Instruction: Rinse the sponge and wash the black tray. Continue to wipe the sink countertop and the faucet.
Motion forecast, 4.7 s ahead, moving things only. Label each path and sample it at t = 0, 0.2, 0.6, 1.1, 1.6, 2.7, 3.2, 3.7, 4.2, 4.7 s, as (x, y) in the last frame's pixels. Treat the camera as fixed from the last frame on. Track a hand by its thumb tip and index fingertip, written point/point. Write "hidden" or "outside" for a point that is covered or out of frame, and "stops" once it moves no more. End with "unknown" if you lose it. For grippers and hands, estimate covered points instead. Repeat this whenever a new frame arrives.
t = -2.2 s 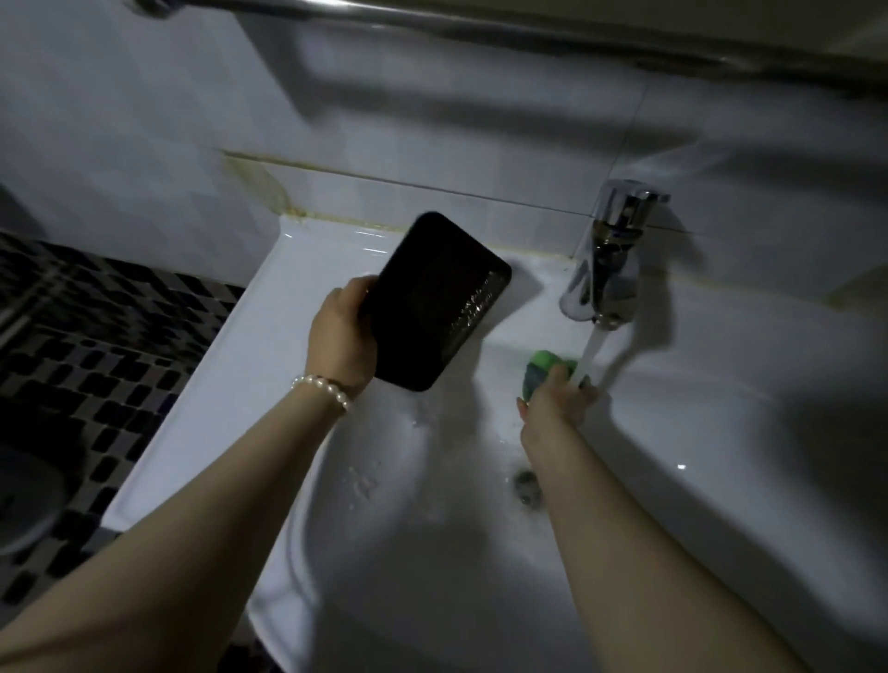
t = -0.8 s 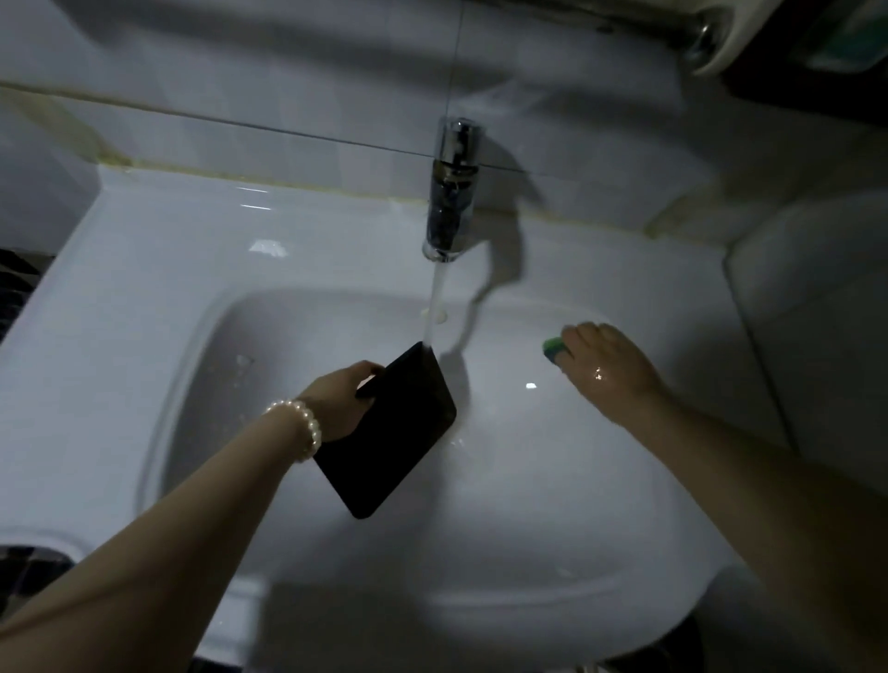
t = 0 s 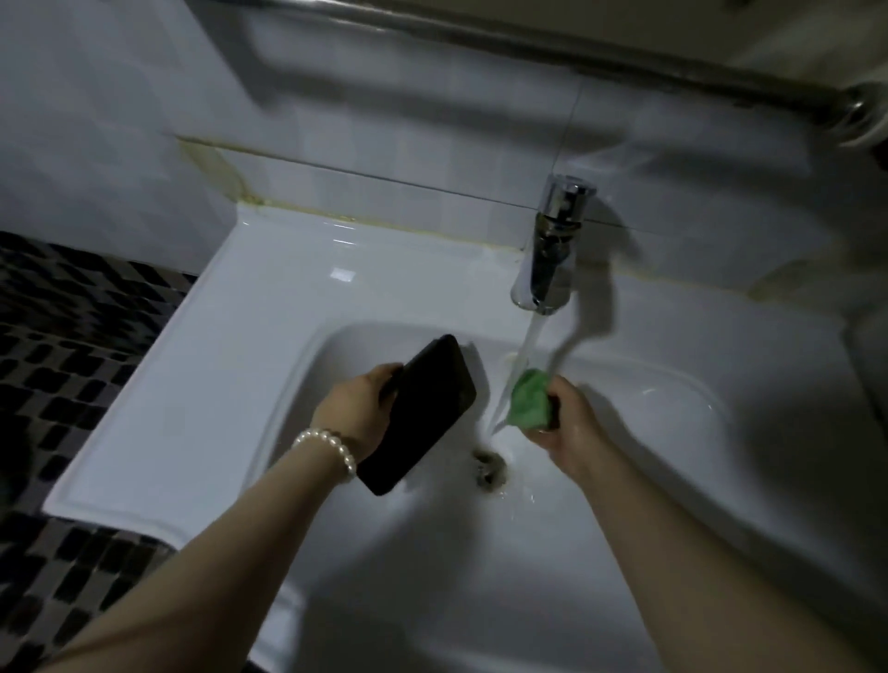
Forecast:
black rectangular tray: (416, 413) (446, 418) (561, 375) (545, 387) (494, 385) (578, 413) (511, 405) (539, 527) (510, 526) (518, 467)
green sponge: (531, 400) (516, 347) (634, 354) (630, 384) (555, 367) (502, 379) (599, 407) (532, 378) (509, 365) (605, 278)
left hand: (396, 381)/(401, 356) (425, 390)/(430, 378) (508, 390)/(532, 375) (538, 448)/(537, 397) (456, 356)/(453, 354) (479, 351)/(499, 375) (422, 339)/(451, 383) (486, 512)/(466, 526) (485, 566)/(463, 550) (461, 317)/(487, 324)
right hand: (534, 386)/(519, 389) (541, 339)/(499, 327) (610, 345)/(618, 338) (582, 400)/(600, 368) (538, 367)/(553, 343) (493, 385)/(492, 353) (586, 370)/(582, 367) (560, 339)/(517, 354) (529, 328)/(494, 339) (596, 264)/(612, 256)

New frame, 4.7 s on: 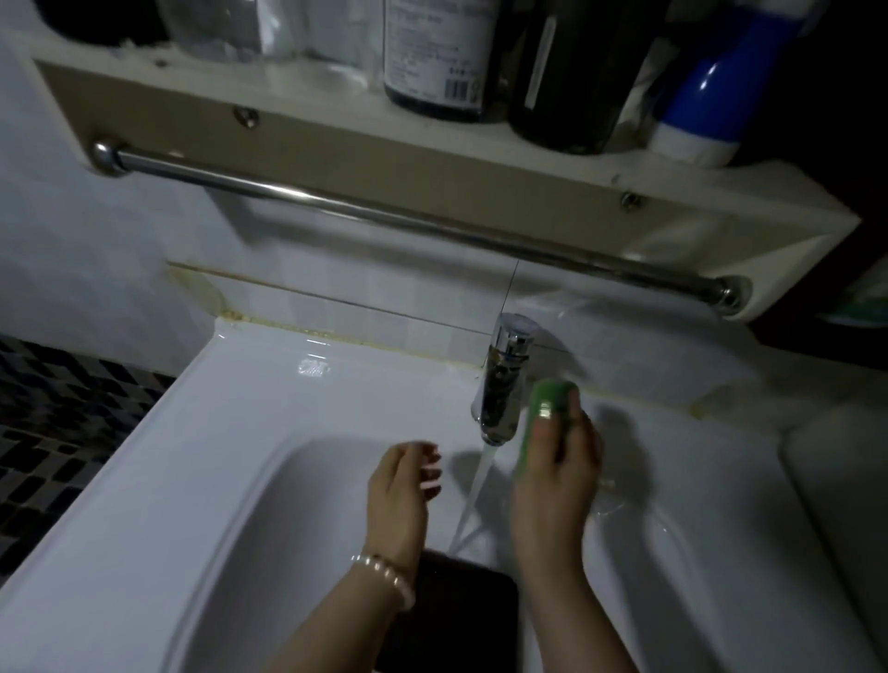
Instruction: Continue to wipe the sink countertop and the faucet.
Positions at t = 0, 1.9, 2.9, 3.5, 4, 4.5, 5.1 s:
green sponge: (547, 413) (514, 466) (485, 508) (478, 384) (476, 342) (474, 438) (556, 399)
left hand: (417, 445)/(441, 452) (499, 378)/(493, 408) (483, 459)/(510, 493) (485, 388)/(491, 367) (481, 347)/(495, 353) (467, 425)/(465, 427) (512, 335)/(533, 345)
right hand: (536, 404)/(554, 390) (547, 451)/(518, 430) (509, 483)/(470, 489) (491, 389)/(510, 376) (479, 401)/(509, 377) (495, 427)/(452, 421) (585, 372)/(569, 368)

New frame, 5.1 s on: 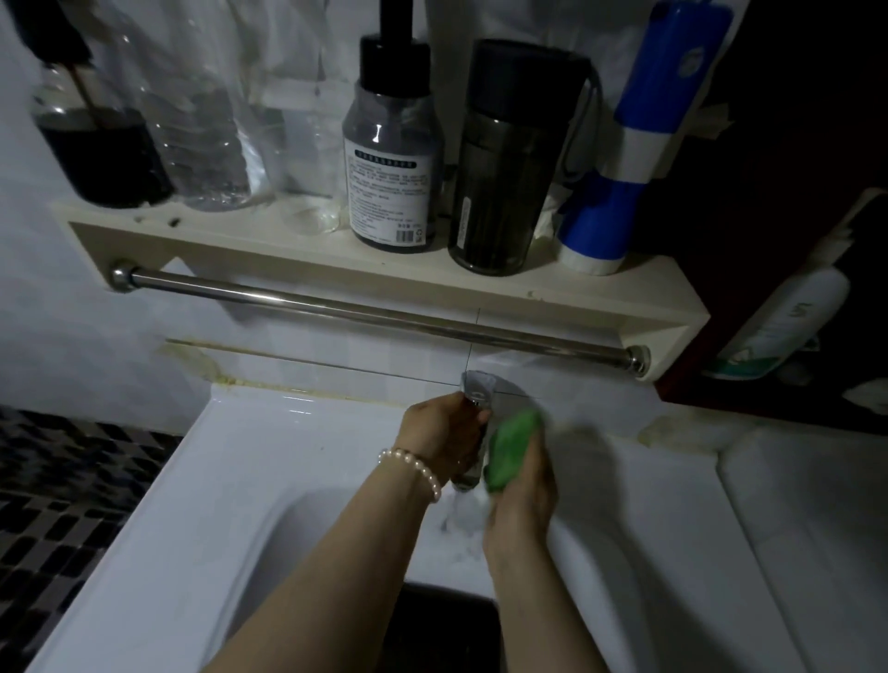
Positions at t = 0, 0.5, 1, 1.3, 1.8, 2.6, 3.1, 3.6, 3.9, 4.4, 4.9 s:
green sponge: (511, 450) (459, 383) (494, 407) (463, 434) (447, 510) (460, 370) (455, 508) (473, 515) (503, 468) (586, 450) (451, 513)
left hand: (470, 400)/(487, 407) (456, 394)/(482, 388) (458, 392)/(492, 396) (465, 398)/(477, 395) (449, 484)/(441, 501) (460, 378)/(459, 364) (437, 496)/(454, 504) (478, 434)/(470, 462) (469, 434)/(466, 440) (470, 435)/(467, 438) (470, 433)/(467, 450)
right hand: (532, 426)/(521, 421) (459, 378)/(449, 371) (495, 406)/(486, 403) (464, 434)/(458, 412) (502, 468)/(487, 495) (471, 453)/(466, 445) (454, 483)/(433, 495) (497, 500)/(462, 487) (505, 475)/(511, 455) (579, 464)/(595, 450) (459, 501)/(445, 507)

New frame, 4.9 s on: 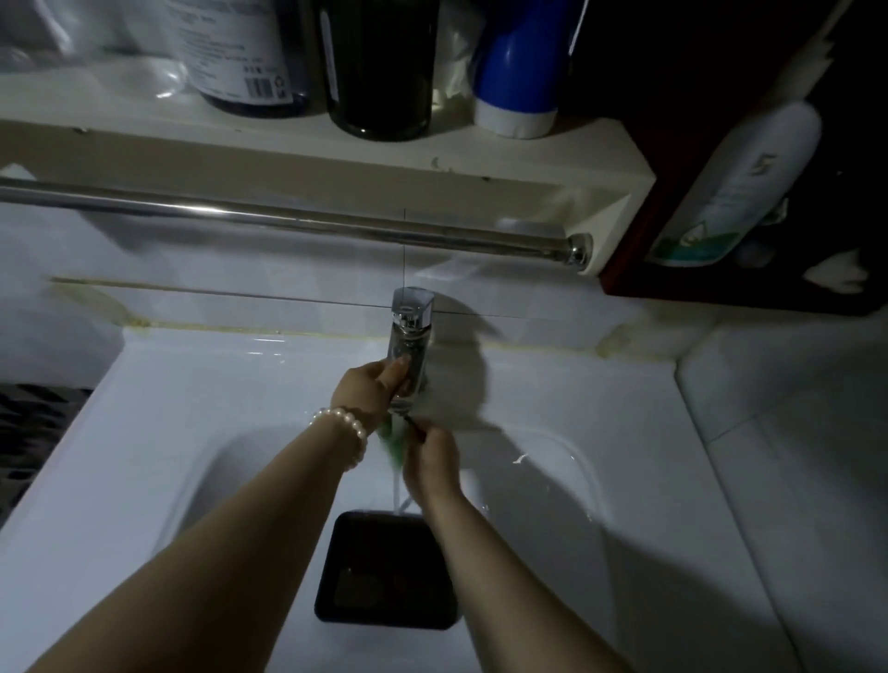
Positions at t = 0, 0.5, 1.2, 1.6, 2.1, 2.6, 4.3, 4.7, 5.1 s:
green sponge: (395, 440) (462, 461) (621, 359) (470, 370) (672, 354) (423, 396) (715, 516) (547, 407) (687, 584)
left hand: (406, 354)/(408, 374) (386, 432)/(414, 429) (460, 420)/(483, 415) (415, 429)/(427, 421) (480, 430)/(494, 422) (366, 439)/(379, 433) (578, 494)/(590, 482) (496, 471)/(506, 458) (588, 549)/(598, 540)
right hand: (404, 428)/(389, 435) (481, 437)/(452, 429) (622, 365)/(652, 364) (464, 388)/(464, 348) (673, 351)/(682, 362) (403, 410)/(397, 417) (696, 525)/(698, 501) (550, 425)/(539, 403) (676, 609)/(685, 588)

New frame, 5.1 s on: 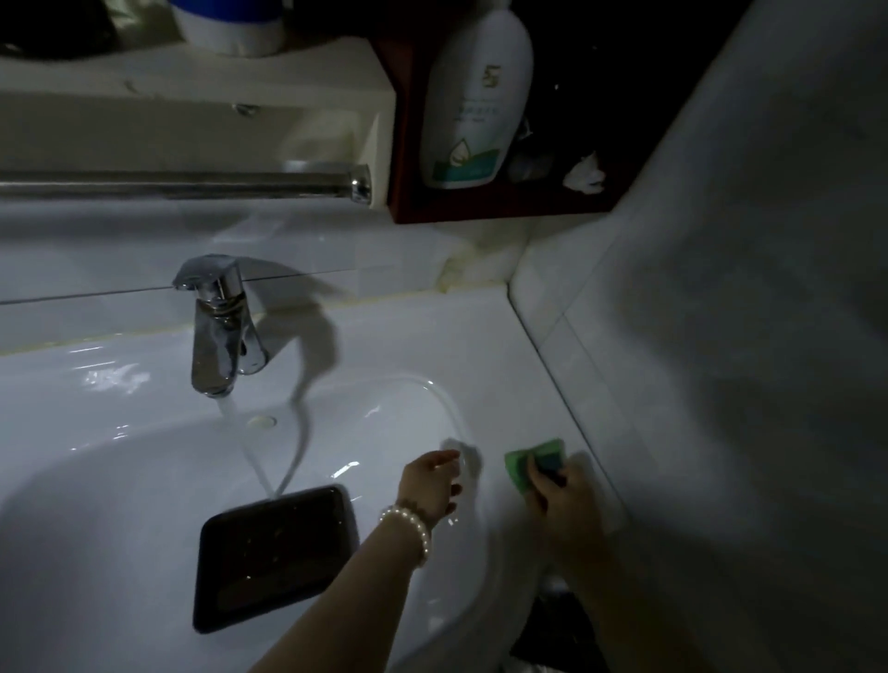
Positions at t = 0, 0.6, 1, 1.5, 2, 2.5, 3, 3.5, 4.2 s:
green sponge: (536, 465) (229, 439) (232, 435) (428, 464) (560, 460) (507, 530) (567, 517) outside outside
left hand: (451, 464)/(460, 454) (215, 463)/(197, 439) (215, 447)/(217, 429) (389, 472)/(396, 461) (497, 511)/(510, 499) (474, 562)/(486, 557) (448, 616)/(464, 602) outside outside
right hand: (529, 487)/(536, 468) (257, 420)/(214, 425) (244, 412)/(206, 415) (416, 487)/(426, 452) (579, 481)/(576, 437) (505, 585)/(495, 536) (574, 561)/(569, 525) outside outside/(348, 670)

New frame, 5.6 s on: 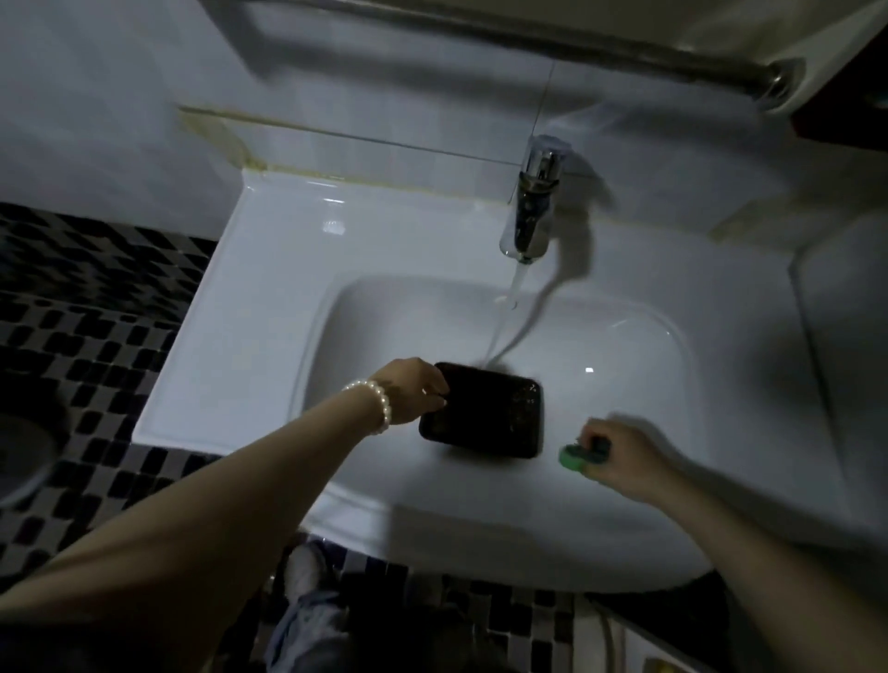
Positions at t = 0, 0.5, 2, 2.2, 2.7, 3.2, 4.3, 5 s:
green sponge: (583, 454) (426, 531) (514, 317) (510, 310) (470, 279) (365, 224) (248, 207) (508, 309)
left hand: (443, 398)/(446, 389) (382, 411)/(384, 412) (444, 333)/(448, 322) (491, 315)/(485, 286) (394, 327)/(392, 292) (282, 372)/(256, 304) (283, 380)/(256, 310) (397, 336)/(394, 317)
right hand: (565, 465)/(589, 462) (424, 550)/(425, 528) (535, 299)/(506, 290) (531, 281)/(499, 280) (479, 257)/(476, 261) (359, 236)/(382, 202) (269, 221)/(235, 193) (528, 315)/(506, 293)

